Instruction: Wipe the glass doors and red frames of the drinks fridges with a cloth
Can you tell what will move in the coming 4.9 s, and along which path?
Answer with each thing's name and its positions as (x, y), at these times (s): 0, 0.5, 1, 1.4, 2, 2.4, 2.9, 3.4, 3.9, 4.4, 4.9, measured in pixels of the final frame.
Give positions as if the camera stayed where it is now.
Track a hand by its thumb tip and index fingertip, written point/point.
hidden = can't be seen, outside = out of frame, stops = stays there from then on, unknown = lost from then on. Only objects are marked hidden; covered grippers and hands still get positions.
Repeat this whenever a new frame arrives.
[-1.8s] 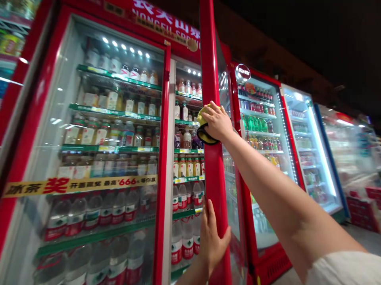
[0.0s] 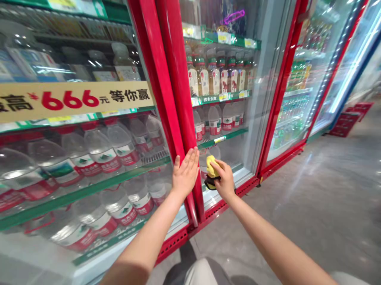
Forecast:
yellow and grey cleaning cloth: (212, 172) (215, 173) (223, 163) (226, 164) (219, 164) (214, 170) (217, 201) (226, 199) (225, 197) (229, 194) (235, 187)
red-framed glass fridge door: (226, 91) (213, 114) stops
left hand: (196, 168)/(199, 151) (198, 172)/(200, 159) (190, 179)/(193, 164) (199, 184)/(198, 169) (201, 207)/(203, 193) (200, 215)/(201, 202) (203, 230)/(200, 215) (207, 233)/(206, 215) (210, 230)/(210, 211) (213, 226)/(211, 210) (220, 217)/(219, 201)
right hand: (218, 177)/(209, 163) (205, 188)/(198, 179) (216, 175)/(213, 168) (218, 182)/(215, 172) (212, 178)/(207, 181) (206, 183)/(199, 186) (213, 216)/(206, 218) (223, 211)/(216, 214) (222, 211)/(214, 213) (226, 206)/(219, 208) (234, 199)/(228, 200)

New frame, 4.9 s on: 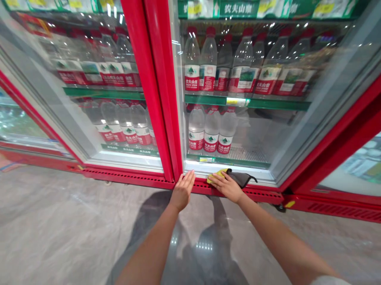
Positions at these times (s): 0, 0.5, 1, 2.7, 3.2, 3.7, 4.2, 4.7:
yellow and grey cleaning cloth: (229, 177) (245, 174) (261, 178) (265, 189) (279, 185) (272, 180) (271, 173) (290, 172)
left hand: (188, 188)/(196, 174) (202, 190)/(215, 179) (211, 189)/(225, 179) (226, 185)/(240, 179) (227, 185)/(242, 178) (224, 183)/(239, 177) (224, 182)/(238, 175) (222, 182)/(235, 176)
right hand: (218, 186)/(210, 182) (234, 186)/(224, 182) (246, 186)/(236, 181) (266, 190)/(274, 178) (272, 175)/(276, 168) (265, 175)/(275, 166) (262, 180)/(265, 164) (282, 179)/(274, 169)

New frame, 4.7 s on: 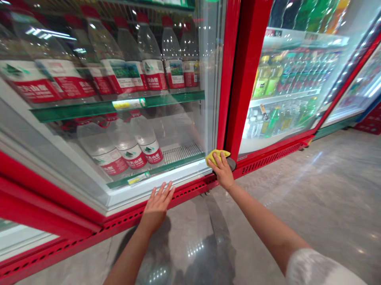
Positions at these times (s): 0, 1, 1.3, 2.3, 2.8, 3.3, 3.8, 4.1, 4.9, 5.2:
yellow and grey cleaning cloth: (219, 160) (216, 174) (206, 171) (203, 176) (201, 176) (198, 176) (186, 172) (172, 186) (161, 190) (162, 188)
left hand: (162, 204)/(174, 189) (161, 204)/(173, 189) (159, 205)/(172, 190) (149, 210)/(161, 193) (141, 215)/(154, 195) (135, 221)/(146, 199) (141, 214)/(142, 194) (136, 217)/(138, 197) (117, 230)/(123, 206) (112, 233)/(118, 208)
right hand: (216, 169)/(207, 163) (212, 181)/(201, 179) (205, 179)/(194, 175) (196, 186)/(185, 184) (193, 188)/(181, 188) (190, 189)/(177, 187) (178, 187)/(164, 186) (166, 199)/(151, 196) (158, 202)/(141, 196) (157, 199)/(143, 190)

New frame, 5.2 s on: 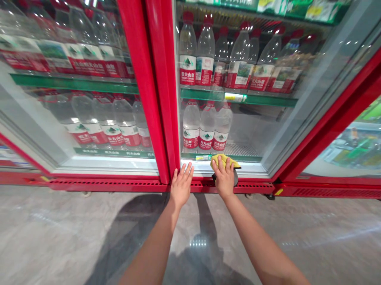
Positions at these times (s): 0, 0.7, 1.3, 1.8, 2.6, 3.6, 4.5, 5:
yellow and grey cleaning cloth: (226, 167) (217, 172) (210, 166) (203, 166) (199, 170) (190, 170) (195, 159) (198, 166)
left hand: (186, 183)/(194, 168) (179, 185)/(185, 169) (175, 186)/(180, 169) (171, 189)/(177, 171) (168, 191)/(173, 173) (157, 190)/(161, 171) (162, 180)/(166, 158) (166, 177)/(173, 156)
right hand: (219, 174)/(212, 162) (205, 178)/(196, 171) (200, 173)/(190, 164) (191, 172)/(182, 163) (185, 180)/(175, 175) (178, 182)/(169, 178) (183, 167)/(171, 162) (183, 174)/(173, 170)

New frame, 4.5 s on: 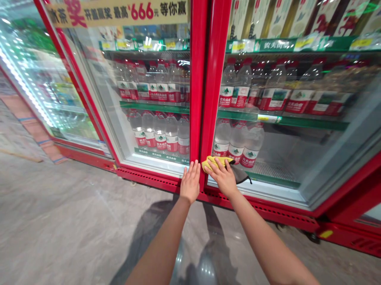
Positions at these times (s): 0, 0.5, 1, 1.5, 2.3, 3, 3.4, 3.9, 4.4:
yellow and grey cleaning cloth: (224, 168) (226, 176) (235, 170) (251, 168) (265, 170) (289, 167) (292, 164) (310, 169) (320, 179)
left hand: (194, 181)/(200, 163) (198, 179)/(206, 162) (207, 174)/(214, 157) (221, 173)/(228, 156) (233, 170)/(235, 154) (241, 170)/(245, 155) (244, 171)/(258, 159) (253, 175)/(271, 164) (260, 178)/(275, 166)
right hand: (213, 173)/(203, 167) (212, 181)/(204, 175) (222, 171)/(214, 162) (238, 170)/(230, 162) (251, 171)/(244, 163) (274, 169)/(265, 161) (280, 168)/(270, 159) (303, 173)/(292, 162) (313, 180)/(305, 170)

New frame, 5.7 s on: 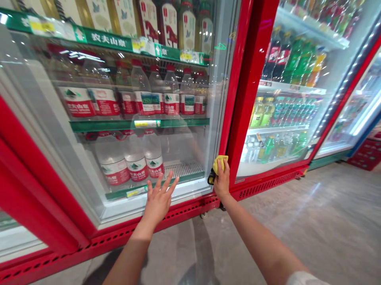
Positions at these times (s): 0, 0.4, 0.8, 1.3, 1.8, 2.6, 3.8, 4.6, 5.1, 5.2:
yellow and grey cleaning cloth: (218, 168) (218, 157) (213, 152) (198, 158) (199, 159) (179, 158) (153, 172) (124, 188) (106, 186) (97, 173)
left hand: (168, 194)/(178, 178) (168, 196)/(179, 179) (168, 197)/(178, 179) (155, 194)/(158, 176) (151, 195)/(153, 175) (134, 197)/(134, 175) (108, 206)/(108, 183) (82, 225)/(71, 201) (66, 232)/(44, 211) (62, 234)/(42, 212)
right hand: (220, 174)/(219, 158) (213, 162)/(216, 148) (202, 158)/(204, 144) (188, 165)/(181, 154) (189, 167)/(179, 158) (164, 165)/(158, 151) (144, 180)/(129, 172) (109, 203)/(85, 204) (87, 202)/(61, 203) (81, 191)/(52, 188)

